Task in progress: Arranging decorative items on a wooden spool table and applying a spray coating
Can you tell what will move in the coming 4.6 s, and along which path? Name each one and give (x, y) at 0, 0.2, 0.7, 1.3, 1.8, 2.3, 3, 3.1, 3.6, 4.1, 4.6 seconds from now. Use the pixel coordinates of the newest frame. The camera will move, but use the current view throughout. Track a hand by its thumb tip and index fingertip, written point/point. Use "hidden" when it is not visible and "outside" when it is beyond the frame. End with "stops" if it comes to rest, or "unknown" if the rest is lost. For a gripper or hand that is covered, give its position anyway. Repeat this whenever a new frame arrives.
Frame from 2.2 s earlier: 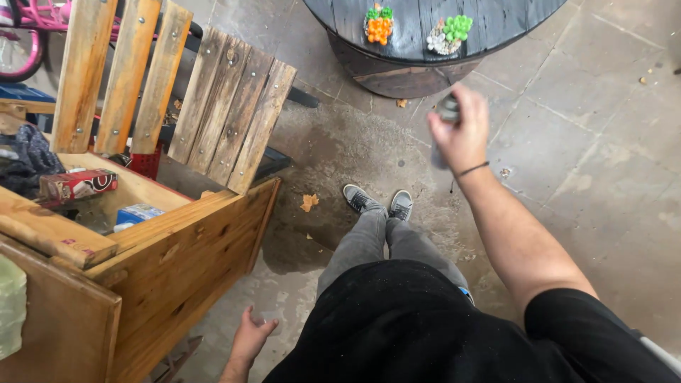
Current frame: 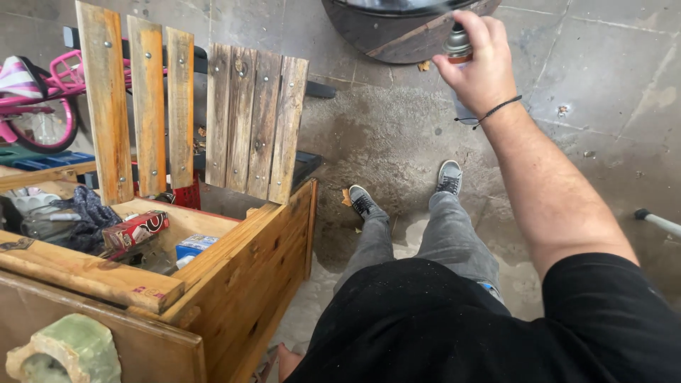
spray can: (462, 66) (485, 98) outside outside (601, 221) outside outside outside outside outside outside
clear plastic cap: hidden hidden (323, 324) (319, 265) (296, 244) (314, 256) (403, 312) (410, 311) (424, 311) (419, 309) (418, 313)
right hand: (441, 60)/(459, 17) (469, 84)/(472, 54) outside outside (676, 206)/outside outside outside outside (671, 34)/outside (663, 23)/outside (667, 35)/outside

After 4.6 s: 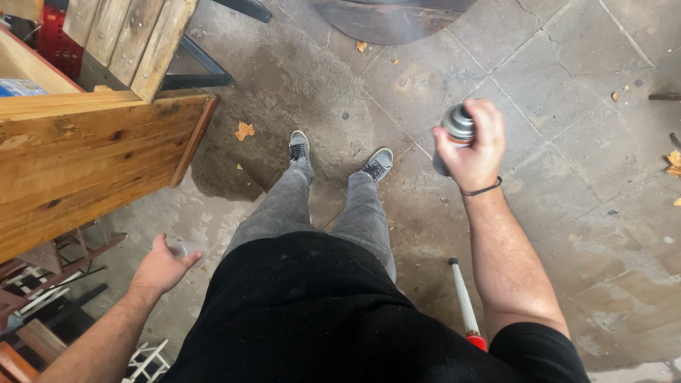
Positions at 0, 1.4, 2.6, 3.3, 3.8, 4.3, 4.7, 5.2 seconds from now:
spray can: (454, 134) (411, 173) (317, 151) (303, 135) (283, 129) (282, 185) (313, 197) (328, 198)
clear plastic cap: (182, 248) (173, 174) (208, 209) (201, 202) (196, 185) (242, 126) (301, 49) (305, 52)
left hand: (203, 253)/(164, 236) (178, 183)/(160, 153) (209, 218)/(209, 191) (202, 211)/(202, 185) (196, 193)/(202, 170) (253, 71)/(263, 43) (329, 37)/outside (331, 41)/outside
right hand: (438, 124)/(471, 99) (421, 166)/(448, 165) (312, 136)/(328, 137) (307, 116)/(314, 120) (280, 117)/(297, 120) (272, 181)/(292, 173) (301, 194)/(322, 184) (316, 196)/(336, 187)

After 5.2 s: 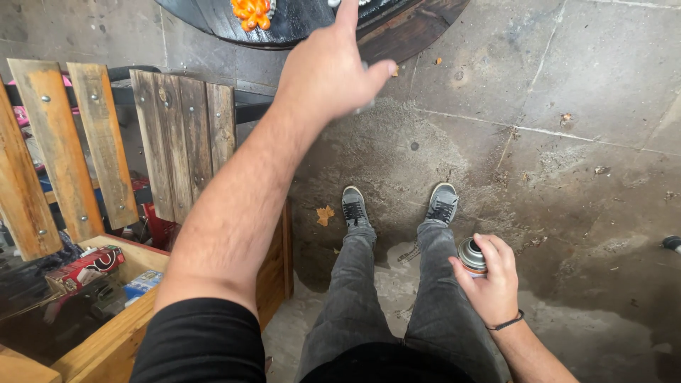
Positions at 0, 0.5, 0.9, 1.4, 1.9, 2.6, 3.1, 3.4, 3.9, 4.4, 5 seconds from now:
spray can: (473, 256) (481, 211) (387, 171) (335, 171) (335, 177) (422, 184) (534, 200) outside hidden outside outside
clear plastic cap: (364, 104) (334, 297) (335, 289) (328, 292) (326, 295) (344, 277) (397, 209) hidden hidden hidden hidden
green and white succulent ornament: hidden outside outside outside outside outside outside outside outside outside (368, 20)
left hand: (390, 72)/(358, 20) (347, 298)/(337, 284) (343, 306)/(341, 275) (332, 310)/(335, 276) (332, 310)/(334, 277) (350, 268)/(350, 251) (394, 200)/(403, 189) (298, 276)/(298, 275) (349, 222)/(356, 234) outside outside/(347, 0)
right hand: (454, 260)/(477, 237) (451, 208)/(487, 192) (373, 155)/(402, 145) (330, 157)/(337, 143) (331, 165)/(341, 153) (402, 172)/(437, 162) (500, 204)/(543, 177) outside unknown

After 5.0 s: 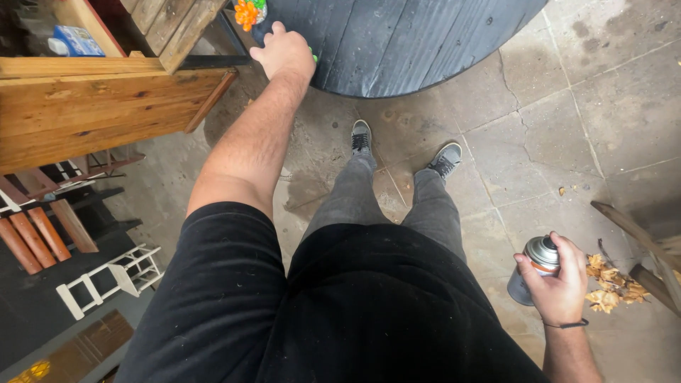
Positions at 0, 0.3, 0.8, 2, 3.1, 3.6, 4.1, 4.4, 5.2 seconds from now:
spray can: (535, 268) (546, 270) (543, 271) (469, 266) hidden (314, 237) (334, 199) (345, 180) (366, 189)
clear plastic cap: hidden hidden hidden hidden hidden (212, 169) (251, 184) stops
green and white succulent ornament: (313, 59) (312, 61) hidden (383, 73) (376, 70) stops
left hand: (299, 59)/(295, 49) (296, 59)/(293, 49) (294, 59)/(295, 51) (371, 100)/(379, 92) (163, 199)/(164, 191) (205, 176)/(214, 161) (242, 191)/(257, 172) (243, 194)/(258, 176) (246, 195)/(260, 177)
right hand: (519, 260)/(552, 237) (529, 263)/(565, 241) (528, 265)/(563, 243) (455, 259)/(489, 247) unknown

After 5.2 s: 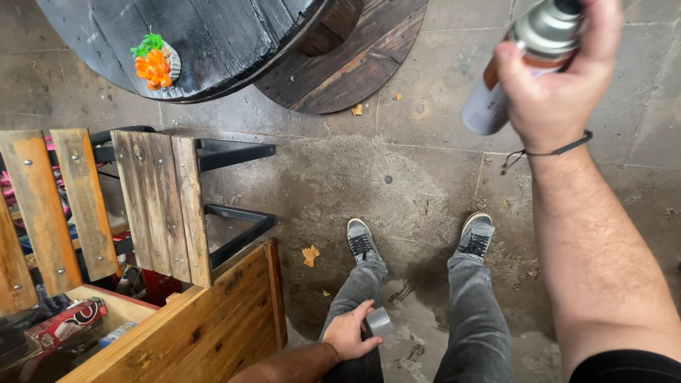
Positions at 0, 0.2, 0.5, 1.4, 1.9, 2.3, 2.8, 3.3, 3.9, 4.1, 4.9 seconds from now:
spray can: (524, 62) (479, 88) (478, 101) (372, 140) (333, 140) (324, 206) hidden (161, 156) (206, 84) (206, 78) (209, 104)
clear plastic cap: (377, 321) (377, 320) (378, 319) (362, 316) (354, 311) (292, 294) (174, 306) (117, 230) (43, 157) (29, 146) (29, 140)
left hand: (378, 343)/(373, 302) (378, 340)/(373, 300) (378, 340)/(373, 299) (363, 335)/(358, 296) (353, 330)/(352, 293) (292, 311)/(283, 272) (175, 317)/(158, 295) (114, 238)/(99, 220) (36, 167)/(29, 140) (24, 157)/(17, 128) (22, 150)/(15, 120)
right hand: (505, 48)/outside (455, 79)/(502, 27) (455, 98)/(498, 52) (360, 125)/(378, 88) (327, 126)/(322, 92) (324, 184)/(325, 142) unknown

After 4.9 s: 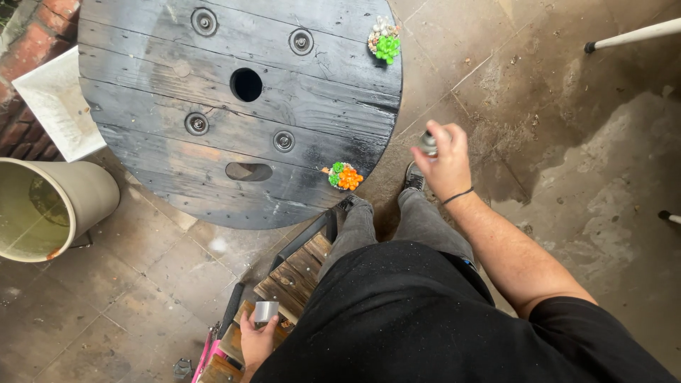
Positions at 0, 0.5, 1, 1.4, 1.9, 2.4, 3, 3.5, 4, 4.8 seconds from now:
spray can: (428, 145) (517, 57) outside outside outside outside outside outside (542, 78) (438, 120)
clear plastic cap: (266, 312) (275, 296) (383, 287) (408, 292) (481, 306) (550, 278) (542, 287) (462, 327) (446, 317) (429, 244)
left hand: (275, 316)/(243, 312) (286, 299)/(253, 301) (399, 286)/(359, 296) (421, 287)/(385, 304) (494, 297)/(462, 322) (571, 265)/(525, 294) (561, 277)/(516, 302) (475, 324)/(444, 335) (460, 318)/(428, 325) (439, 253)/(415, 239)
right hand: (416, 149)/(433, 123) (491, 62)/(504, 16) outside outside outside outside outside outside (539, 82)/(550, 61) (427, 115)/(443, 98)

